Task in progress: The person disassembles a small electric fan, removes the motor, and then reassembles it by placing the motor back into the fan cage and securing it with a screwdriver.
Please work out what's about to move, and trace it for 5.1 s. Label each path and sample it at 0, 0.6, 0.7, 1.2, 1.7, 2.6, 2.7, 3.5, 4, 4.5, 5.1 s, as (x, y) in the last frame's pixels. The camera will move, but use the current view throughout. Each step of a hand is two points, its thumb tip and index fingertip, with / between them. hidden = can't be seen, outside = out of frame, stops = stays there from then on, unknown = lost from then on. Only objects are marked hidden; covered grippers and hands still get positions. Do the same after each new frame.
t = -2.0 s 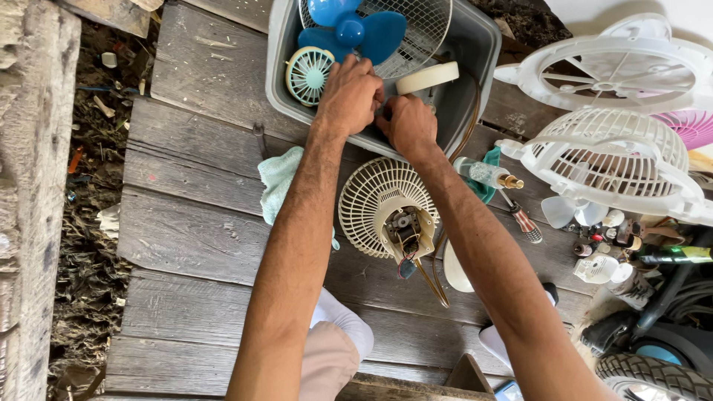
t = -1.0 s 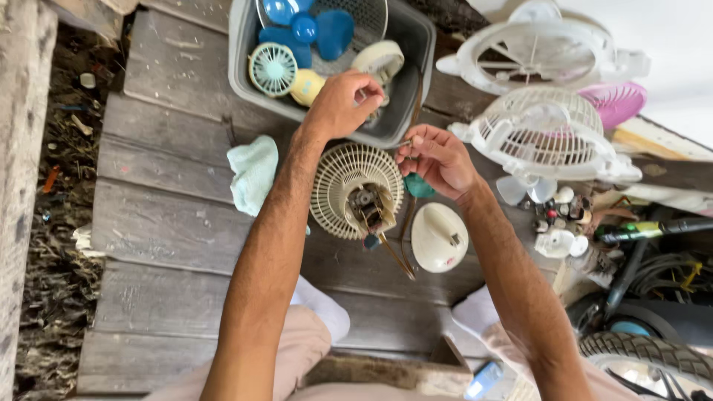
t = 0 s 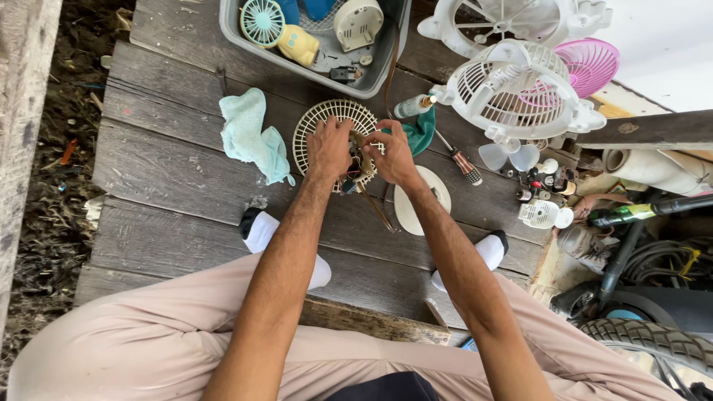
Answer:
screwdriver with red and black handle: (460, 160) (460, 160) (460, 160) (460, 160) (460, 160) (457, 150) (461, 152) (456, 152) (493, 159) (597, 192) (683, 224)
left hand: (346, 154)/(350, 129) (344, 151)/(351, 127) (345, 150)/(351, 127) (345, 149)/(350, 125) (347, 152)/(351, 126) (388, 141)/(391, 122) (407, 149)/(410, 132) (426, 197)/(435, 172) (473, 140)/(463, 117) (540, 98)/(554, 109) (615, 108)/(630, 128)
right hand: (367, 149)/(365, 144) (365, 146)/(362, 142) (365, 145)/(362, 142) (365, 146)/(362, 143) (364, 152)/(362, 144) (446, 156)/(447, 147) (455, 160)/(457, 149) (457, 170)/(461, 152) (486, 180)/(493, 156) (582, 211)/(595, 176) (680, 246)/(671, 192)

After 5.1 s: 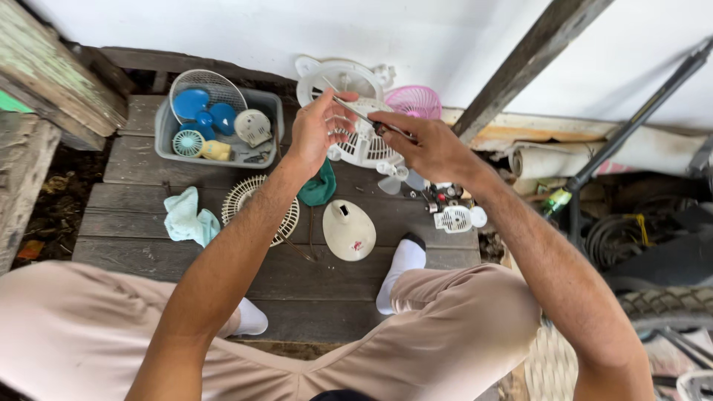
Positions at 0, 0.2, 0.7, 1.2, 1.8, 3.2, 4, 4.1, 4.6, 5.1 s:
screwdriver with red and black handle: (379, 126) (376, 118) (321, 112) (279, 148) (256, 154) (260, 162) (257, 165) (257, 164) (261, 169) (263, 168)
left hand: (328, 90)/(356, 99) (327, 86)/(343, 96) (287, 126)/(292, 121) (276, 177)/(280, 172) (281, 181)/(285, 179) (275, 189)/(283, 180) (281, 186)/(287, 181) stops
right hand: (386, 137)/(373, 116) (378, 131)/(367, 108) (329, 121)/(332, 99) (281, 150)/(273, 136) (266, 159)/(265, 145) (275, 167)/(265, 155) (281, 171)/(264, 165) (283, 172)/(262, 166) (271, 176)/(274, 161) (266, 170)/(280, 156)

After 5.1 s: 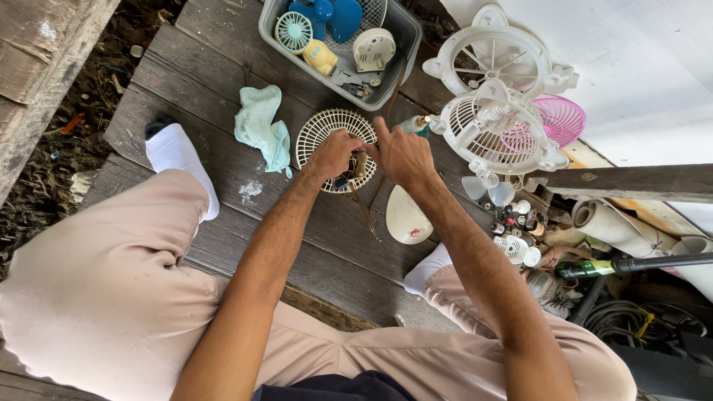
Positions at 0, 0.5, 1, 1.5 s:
left hand: (351, 158)/(361, 150) (377, 149)/(367, 138) (368, 163)/(362, 150) (352, 172)/(348, 145)
right hand: (363, 146)/(382, 135) (356, 145)/(375, 131) (363, 151)/(366, 135) (376, 156)/(366, 151)

